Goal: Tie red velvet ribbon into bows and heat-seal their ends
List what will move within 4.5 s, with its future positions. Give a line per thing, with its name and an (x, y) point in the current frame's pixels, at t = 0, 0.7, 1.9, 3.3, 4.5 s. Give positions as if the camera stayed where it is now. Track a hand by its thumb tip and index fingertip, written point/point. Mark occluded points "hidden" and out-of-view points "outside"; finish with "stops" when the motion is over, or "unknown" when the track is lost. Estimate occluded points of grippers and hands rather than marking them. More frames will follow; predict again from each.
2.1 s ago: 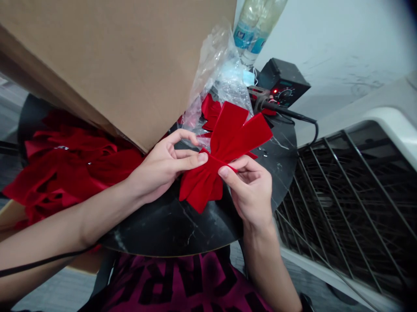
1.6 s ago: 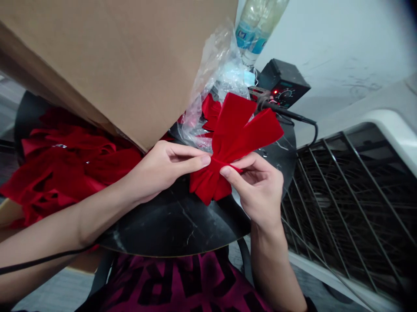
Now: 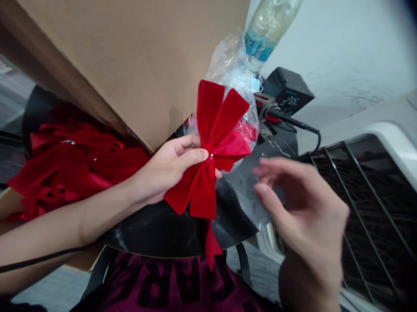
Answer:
red velvet bow: (210, 156) (210, 167) (204, 192) (212, 172) (220, 173)
left hand: (214, 153)/(213, 149) (214, 166)/(207, 166) (219, 204)/(216, 167) (218, 169)/(207, 152) (221, 176)/(223, 170)
right hand: (246, 192)/(252, 171) (260, 170)/(256, 157) (213, 193)/(210, 191) (233, 174)/(225, 172) (227, 179)/(225, 187)

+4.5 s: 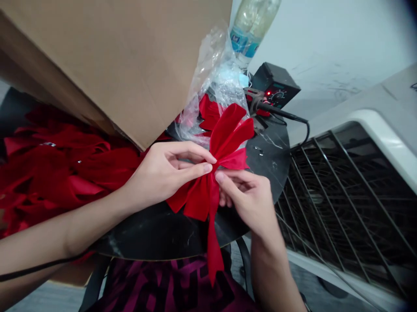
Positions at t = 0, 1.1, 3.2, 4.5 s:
red velvet bow: (214, 167) (201, 163) (198, 166) (205, 165)
black soldering iron: (277, 111) (290, 181) (257, 195) (343, 130)
left hand: (216, 169)/(217, 163) (199, 167)/(205, 159) (198, 167)/(208, 162) (201, 168)/(211, 160)
right hand: (222, 172)/(220, 181) (269, 186)/(258, 172) (228, 182)/(228, 185) (352, 121)/(352, 132)

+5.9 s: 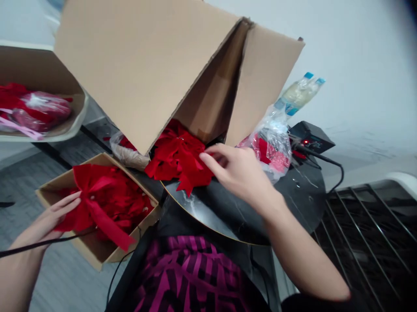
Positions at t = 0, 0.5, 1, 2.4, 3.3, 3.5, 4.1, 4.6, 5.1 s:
red velvet bow: (90, 199) (95, 189) hidden hidden hidden hidden hidden hidden hidden
red velvet bow: (182, 156) (175, 153) (338, 196) (249, 190) (268, 180) (279, 187) (279, 187) (280, 189) (283, 187)
short red velvet strip: hidden hidden (273, 149) (275, 147) (332, 185) (302, 183) (290, 182) (293, 186) (289, 182)
right hand: (200, 154)/(202, 158) (188, 136)/(180, 132) (338, 192)/(331, 183) (286, 143)/(282, 140) (324, 179)/(329, 175) (300, 185)/(309, 176) (287, 191)/(293, 182) (289, 199)/(295, 189) (287, 191)/(296, 185)

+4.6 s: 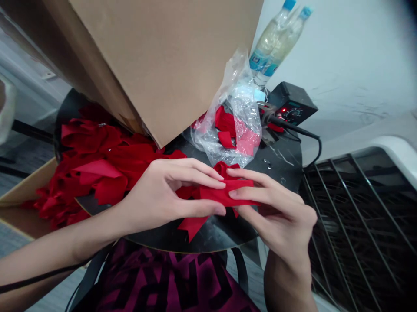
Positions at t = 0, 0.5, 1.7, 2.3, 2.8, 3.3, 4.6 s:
red velvet bow: (207, 201) (211, 198) (209, 201) (215, 183) (215, 174) stops
short red velvet strip: (228, 192) (224, 186) (310, 192) (224, 182) (259, 191) (217, 179) (220, 177)
left hand: (222, 214)/(231, 189) (214, 192)/(221, 180) (210, 182)/(213, 189) (214, 188)/(216, 175) (214, 174)/(209, 163) (216, 191)/(207, 177) (212, 172)/(190, 176)
right hand: (233, 203)/(232, 196) (230, 195)/(235, 189) (297, 193)/(307, 196) (230, 186)/(230, 187) (259, 192)/(261, 191) (219, 185)/(220, 189) (225, 183)/(230, 191)

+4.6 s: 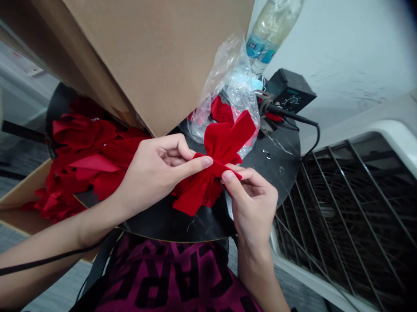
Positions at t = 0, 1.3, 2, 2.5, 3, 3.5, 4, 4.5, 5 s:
red velvet bow: (214, 166) (212, 166) (218, 164) (212, 187) (202, 161) (206, 169) (201, 180) (197, 185) (200, 184)
short red velvet strip: (218, 166) (215, 166) (216, 166) (224, 169) (214, 166) (213, 176) hidden hidden hidden
left hand: (211, 161)/(189, 167) (214, 167)/(193, 152) (213, 176)/(214, 157) (214, 168)/(205, 181) (207, 165)/(204, 154) (209, 166)/(197, 150) (207, 187)/(195, 158) (203, 194)/(199, 161) (206, 189)/(201, 160)

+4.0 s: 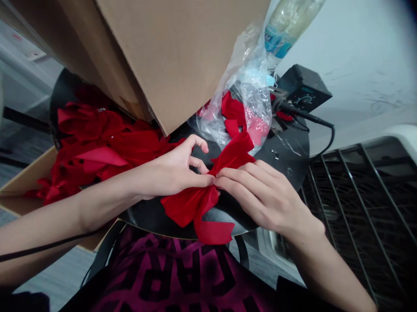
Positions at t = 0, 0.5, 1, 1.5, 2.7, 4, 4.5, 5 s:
red velvet bow: (212, 179) (208, 184) (211, 182) (212, 173) (203, 150) (209, 154) stops
black soldering iron: (301, 114) (301, 114) (301, 114) (301, 114) (301, 114) hidden hidden (258, 164)
left hand: (218, 186)/(206, 155) (215, 192)/(211, 158) (218, 188)/(214, 157) (220, 179)/(210, 151) (206, 149)/(204, 145) (206, 158)/(212, 153) (205, 159)/(214, 154) (206, 159)/(215, 155)
right hand: (229, 188)/(217, 181) (215, 180)/(212, 175) (218, 176)/(211, 177) (228, 183)/(223, 180) (212, 238)/(210, 239) unknown

